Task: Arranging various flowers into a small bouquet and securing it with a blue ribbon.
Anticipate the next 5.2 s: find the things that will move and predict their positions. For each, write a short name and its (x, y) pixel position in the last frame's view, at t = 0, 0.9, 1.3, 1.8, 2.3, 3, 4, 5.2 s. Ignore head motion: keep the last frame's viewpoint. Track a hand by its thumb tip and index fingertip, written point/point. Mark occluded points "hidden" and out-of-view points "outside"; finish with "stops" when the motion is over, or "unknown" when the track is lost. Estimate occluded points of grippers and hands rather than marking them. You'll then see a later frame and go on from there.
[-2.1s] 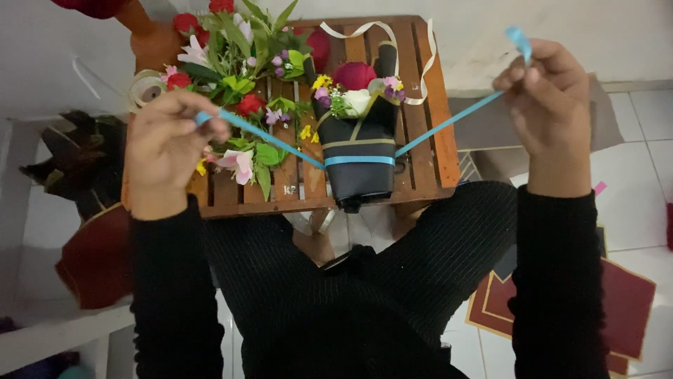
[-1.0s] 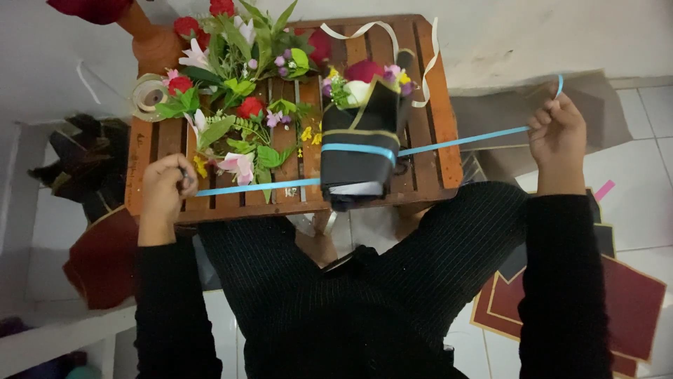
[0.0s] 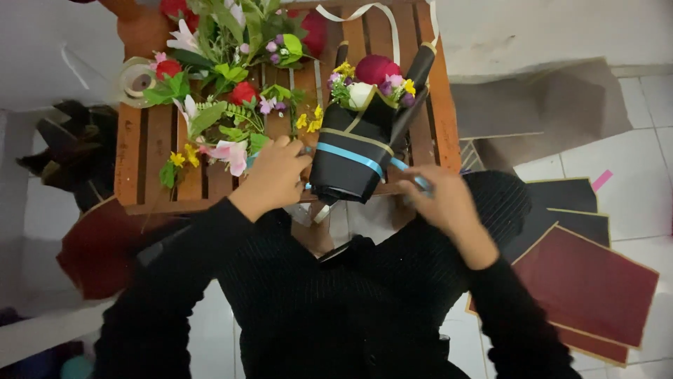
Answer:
blue ribbon: (351, 156) (365, 153) (356, 169) (355, 168) (358, 175) (360, 173) (359, 161) (357, 165)
left hand: (300, 181)/(307, 164) (316, 181)/(313, 177) (307, 169)/(306, 168) (307, 180)/(318, 152) (317, 178)/(320, 174) (326, 179)/(321, 153) (279, 168)/(282, 172) (325, 168)/(330, 151)
right hand: (402, 184)/(405, 172) (382, 167)/(400, 151) (375, 176)/(391, 155) (403, 178)/(409, 168) (416, 168)/(412, 171) (399, 179)/(396, 147) (433, 166)/(432, 167) (391, 171)/(392, 158)

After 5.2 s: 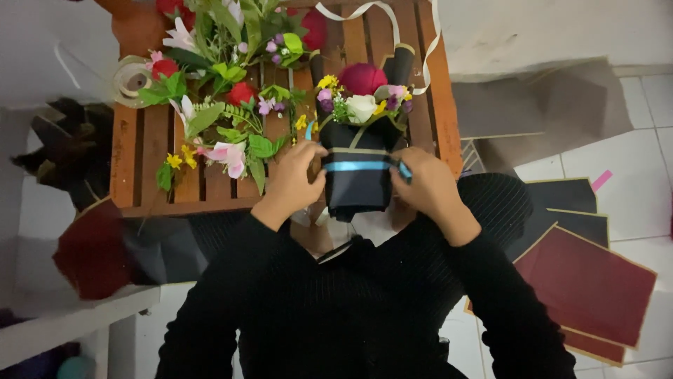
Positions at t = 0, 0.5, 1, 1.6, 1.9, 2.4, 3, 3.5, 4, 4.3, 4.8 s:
left hand: (324, 169)/(329, 151) (292, 157)/(303, 157) (273, 168)/(286, 167) (264, 170)/(269, 172) (261, 166)/(262, 178) (221, 144)/(228, 139) (240, 163)/(252, 167) (300, 162)/(301, 165) (274, 146)/(279, 145) (256, 136)/(261, 137) (234, 140)/(239, 132)
right hand: (392, 172)/(393, 158) (426, 157)/(432, 153) (439, 161)/(440, 165) (448, 161)/(459, 169) (453, 163)/(461, 171) (492, 139)/(474, 142) (558, 112)/(499, 110) (442, 148)/(443, 139) (476, 148)/(474, 140) (494, 144)/(494, 130) (490, 131)/(493, 97)

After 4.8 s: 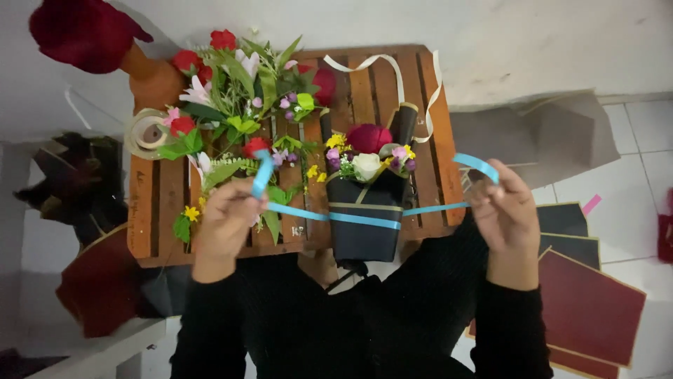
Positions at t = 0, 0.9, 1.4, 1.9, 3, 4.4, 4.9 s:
small bouquet in black wrapping: (367, 188) (367, 188) (367, 188) (367, 188) (379, 187) (381, 191) (385, 189)
blue ribbon: (365, 220) (380, 228) (381, 227) (383, 222) (380, 215) (414, 238) (394, 232)
left hand: (254, 200)/(258, 191) (381, 179)/(389, 183) (393, 172)/(397, 182) (388, 213)/(389, 196) (404, 207)/(409, 209) (418, 232)/(421, 223) (347, 234)/(351, 210)
right hand: (493, 192)/(495, 160) (422, 167)/(411, 165) (413, 167)/(409, 175) (415, 170)/(409, 175) (436, 205)/(425, 201) (385, 229)/(383, 222) (374, 204)/(378, 222)

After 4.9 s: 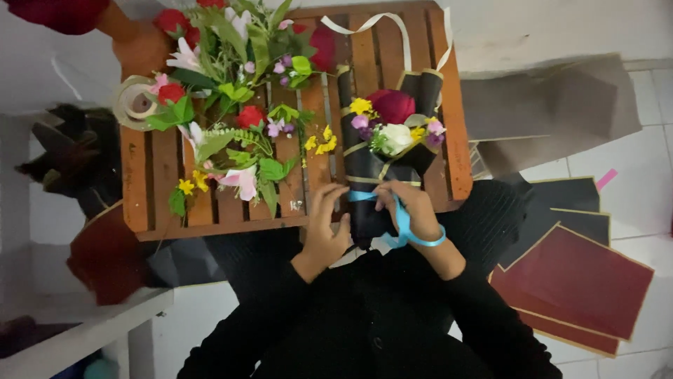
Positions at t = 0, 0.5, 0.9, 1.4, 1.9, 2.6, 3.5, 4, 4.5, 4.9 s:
blue ribbon: (395, 208) (391, 201) (395, 201) (377, 199) (375, 199) (374, 200) (371, 200) (392, 202) (390, 202) (401, 202)
left hand: (346, 211)/(350, 185) (348, 200)/(352, 196) (372, 198)/(379, 185) (336, 183)/(344, 185) (273, 172)/(293, 174) (220, 174)/(241, 181) (312, 157)/(341, 166) (392, 139)/(391, 185) (385, 153)/(409, 166) (409, 167)/(412, 184)
right hand: (375, 179)/(379, 198) (376, 192)/(372, 196) (376, 190)/(373, 192) (410, 192)/(418, 176) (499, 173)/(499, 166) (545, 173)/(530, 177) (464, 158)/(451, 152) (417, 177)/(396, 188) (415, 156)/(398, 154) (404, 154)/(405, 152)

